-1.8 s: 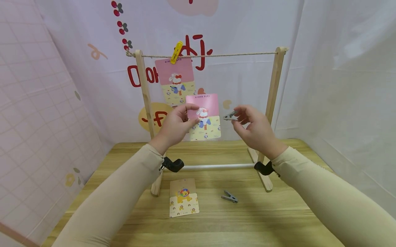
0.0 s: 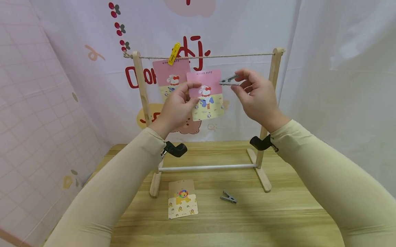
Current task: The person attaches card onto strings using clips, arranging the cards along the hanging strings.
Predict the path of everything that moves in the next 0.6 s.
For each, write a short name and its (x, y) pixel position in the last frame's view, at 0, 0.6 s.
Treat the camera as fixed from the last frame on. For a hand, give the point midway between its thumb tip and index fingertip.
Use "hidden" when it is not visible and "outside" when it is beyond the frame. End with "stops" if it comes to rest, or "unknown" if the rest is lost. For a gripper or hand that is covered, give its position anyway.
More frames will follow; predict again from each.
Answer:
pink bunny card: (205, 95) (205, 86)
gray clothespin: (228, 82) (225, 62)
left hand: (201, 91) (201, 82)
right hand: (234, 80) (229, 60)

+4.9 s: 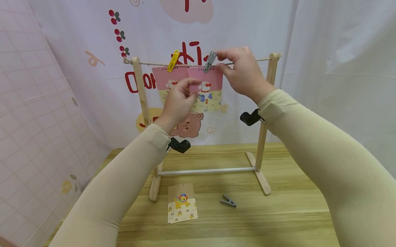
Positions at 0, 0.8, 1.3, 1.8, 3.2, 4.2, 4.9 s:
left hand: (200, 87) (199, 92) (197, 99) (194, 111) (193, 148) (192, 193) (185, 210)
right hand: (215, 60) (219, 68) (218, 80) (221, 97) (224, 140) (225, 187) (226, 202)

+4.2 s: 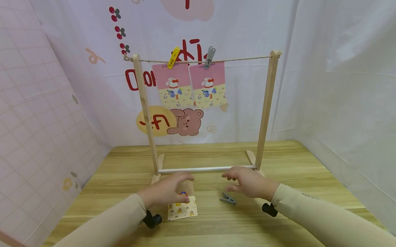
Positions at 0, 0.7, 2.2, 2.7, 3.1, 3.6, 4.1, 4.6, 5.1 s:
tan lion card: (183, 201) (183, 201) (183, 201) (183, 201) (185, 201) (184, 202) (186, 204) (189, 200) (191, 191)
gray clothespin: (228, 199) (228, 199) (228, 199) (228, 199) (226, 199) (226, 199) (226, 199) (225, 195) (226, 191)
left hand: (192, 191) (186, 207) (183, 198) (183, 197) (182, 197) (180, 198) (180, 199) (186, 192) (189, 188)
right hand: (225, 185) (226, 200) (225, 202) (225, 202) (225, 203) (224, 203) (224, 203) (225, 199) (225, 195)

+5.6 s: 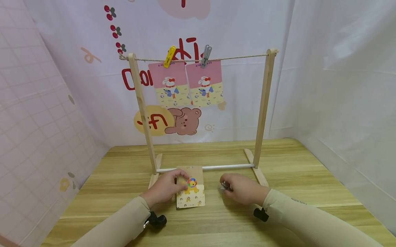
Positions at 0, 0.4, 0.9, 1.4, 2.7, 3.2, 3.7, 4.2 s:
tan lion card: (191, 187) (192, 181) (195, 169) (198, 158) (211, 135) (214, 122) (219, 111) (225, 100)
gray clothespin: (225, 185) (225, 181) (226, 170) (228, 159) (235, 134) (238, 123) (242, 111) (248, 94)
left hand: (189, 184) (190, 178) (193, 166) (197, 155) (210, 132) (214, 119) (218, 109) (224, 97)
right hand: (224, 190) (225, 185) (225, 175) (227, 162) (235, 136) (240, 124) (245, 112) (251, 94)

